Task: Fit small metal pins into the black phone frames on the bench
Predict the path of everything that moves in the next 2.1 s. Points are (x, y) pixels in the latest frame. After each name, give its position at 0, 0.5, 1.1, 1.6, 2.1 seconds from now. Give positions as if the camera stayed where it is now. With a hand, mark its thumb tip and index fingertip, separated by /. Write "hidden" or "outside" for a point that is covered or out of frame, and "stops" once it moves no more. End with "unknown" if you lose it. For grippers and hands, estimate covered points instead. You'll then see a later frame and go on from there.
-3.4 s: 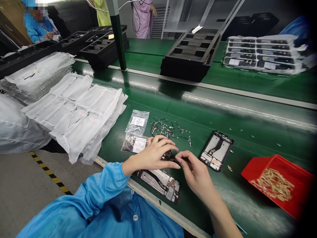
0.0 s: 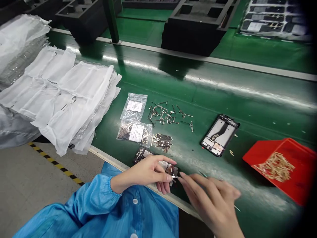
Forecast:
black phone frame: (156, 165) (156, 165) (157, 167) (156, 167) (162, 174)
small metal pin strip: (174, 177) (164, 175) (168, 163) (167, 163) hidden
left hand: (179, 180)/(177, 167) (169, 181)/(173, 169) (158, 182)/(160, 153) (159, 181)/(160, 153) (158, 184)/(161, 164)
right hand: (191, 181)/(184, 174) (180, 183)/(168, 178) (173, 166)/(172, 168) (172, 167)/(171, 168) (171, 172)/(170, 166)

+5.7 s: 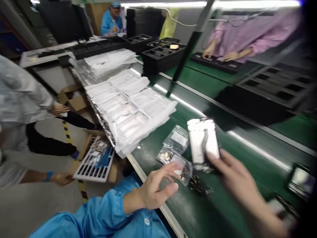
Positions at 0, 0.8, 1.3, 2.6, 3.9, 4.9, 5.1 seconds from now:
small metal pin strip: hidden (198, 186) (187, 190) (200, 210) (208, 209) (210, 223) outside
left hand: (176, 187)/(179, 168) (188, 208)/(190, 209) (182, 188)/(190, 186) (198, 202)/(200, 209) (197, 201)/(221, 214) (219, 228)/(210, 221) outside

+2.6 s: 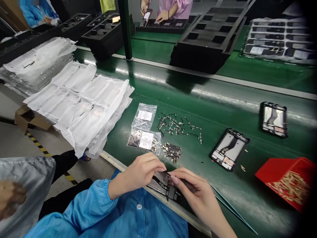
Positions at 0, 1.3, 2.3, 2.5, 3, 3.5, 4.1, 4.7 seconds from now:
small metal pin strip: (165, 173) (171, 169) (177, 179) (178, 193) (185, 207) (176, 192) (178, 196) (169, 174)
left hand: (161, 167)/(166, 172) (162, 166)/(176, 170) (181, 180)/(179, 176) (179, 199)/(177, 209) (177, 210)/(174, 218) (183, 201)/(183, 182) (180, 200)/(178, 181) (159, 196)/(162, 168)
right hand: (172, 178)/(167, 179) (175, 178)/(171, 181) (238, 208)/(236, 200) (187, 207)/(181, 197) (195, 213)/(189, 208) unknown

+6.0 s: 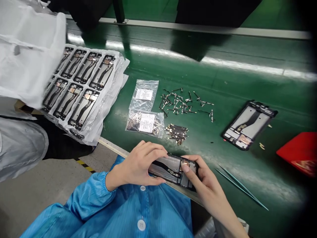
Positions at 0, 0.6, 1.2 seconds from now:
black phone frame: (172, 170) (173, 171) (173, 162)
left hand: (169, 180)/(167, 158) (174, 187)/(174, 151) (163, 155)/(161, 162)
right hand: (184, 163)/(181, 161) (191, 164)/(189, 164) (188, 168)/(187, 171)

